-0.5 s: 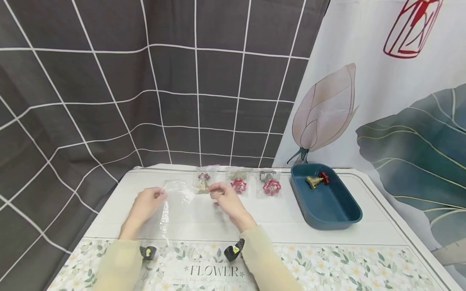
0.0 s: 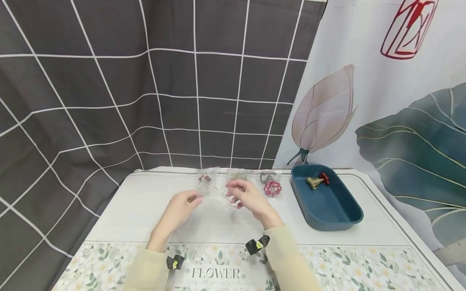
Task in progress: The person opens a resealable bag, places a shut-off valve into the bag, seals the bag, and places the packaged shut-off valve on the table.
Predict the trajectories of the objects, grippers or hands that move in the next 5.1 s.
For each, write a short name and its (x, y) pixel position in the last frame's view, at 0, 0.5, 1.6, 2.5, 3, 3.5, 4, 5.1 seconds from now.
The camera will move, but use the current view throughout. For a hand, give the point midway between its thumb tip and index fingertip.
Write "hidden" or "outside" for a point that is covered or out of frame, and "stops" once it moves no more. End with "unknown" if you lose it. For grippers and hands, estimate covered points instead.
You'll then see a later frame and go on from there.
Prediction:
clear resealable bag with red zip line: (215, 214) (238, 210) (243, 210) (248, 211) (241, 211) stops
left hand: (204, 197) (231, 193) (242, 203) (237, 210) (230, 188) (234, 194) stops
right hand: (231, 190) (252, 203) (255, 200) (268, 195) (259, 198) (267, 190) (303, 167) (321, 179)

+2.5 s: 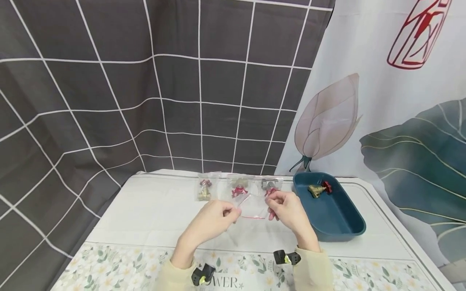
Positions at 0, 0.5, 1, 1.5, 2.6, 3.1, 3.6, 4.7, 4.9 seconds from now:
clear resealable bag with red zip line: (248, 218) (240, 218) stops
brass shut-off valve with red handwheel: (320, 190) (320, 190) (320, 190) hidden (316, 191) (312, 192) (314, 187) (298, 183) (294, 188)
left hand: (237, 217) (230, 194) (234, 200) stops
right hand: (269, 202) (259, 205) (268, 197) (305, 175) (323, 187) (320, 188) (321, 182) (307, 177) (303, 181)

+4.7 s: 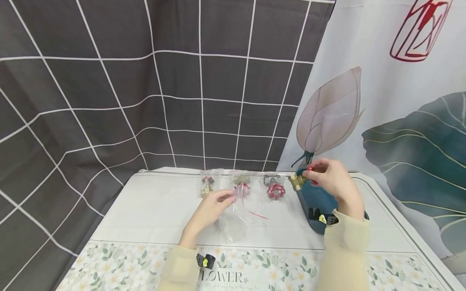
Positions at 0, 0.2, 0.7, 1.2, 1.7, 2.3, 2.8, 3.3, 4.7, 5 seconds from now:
brass shut-off valve with red handwheel: (301, 179) (298, 183) (274, 190) (255, 197) (246, 199) (247, 207) (240, 204) (241, 209) (239, 223) (239, 223)
left hand: (238, 196) (238, 196) (238, 196) (240, 196) (245, 197) (247, 200) (242, 197) (241, 205) (233, 195) (232, 193)
right hand: (310, 173) (306, 177) (282, 184) (258, 193) (248, 195) (245, 193) (261, 198) (261, 198) (271, 197) (270, 196)

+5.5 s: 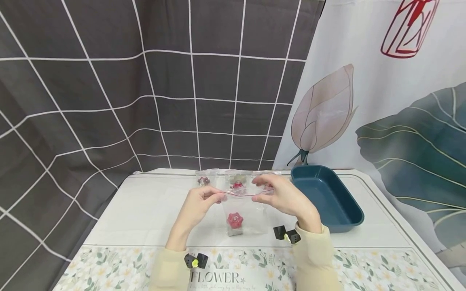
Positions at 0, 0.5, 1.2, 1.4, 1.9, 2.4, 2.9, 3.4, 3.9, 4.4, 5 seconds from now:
right hand: (255, 193) (235, 196) (234, 201) (233, 200) (231, 199) (234, 199) (235, 197) (232, 199) (232, 199) (237, 200) (241, 200)

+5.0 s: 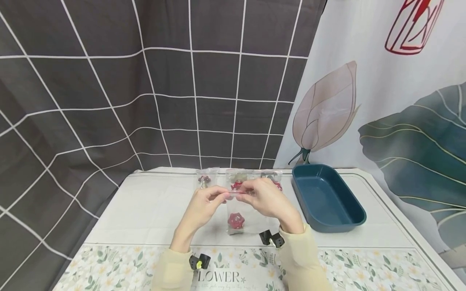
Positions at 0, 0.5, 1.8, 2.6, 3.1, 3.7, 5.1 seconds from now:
right hand: (241, 200) (239, 199) (248, 201) (252, 202) stops

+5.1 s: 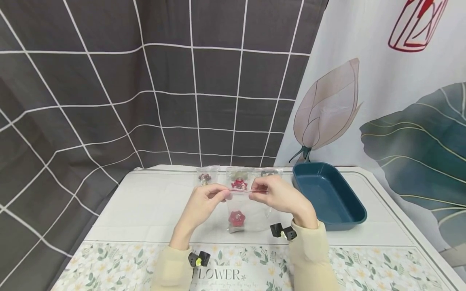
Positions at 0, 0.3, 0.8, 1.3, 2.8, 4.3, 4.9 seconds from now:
clear resealable bag with red zip line: (247, 210) (247, 210) (247, 210) (247, 210) (245, 209) (246, 209) (253, 258)
brass shut-off valve with red handwheel: (237, 221) (237, 222) (237, 221) (237, 222) (236, 221) (236, 222) (239, 244)
left hand: (233, 193) (233, 193) (233, 194) (232, 193) (229, 192) (230, 190) (246, 225)
right hand: (254, 199) (255, 199) (262, 201) (262, 202) (274, 197) (279, 198) (262, 216)

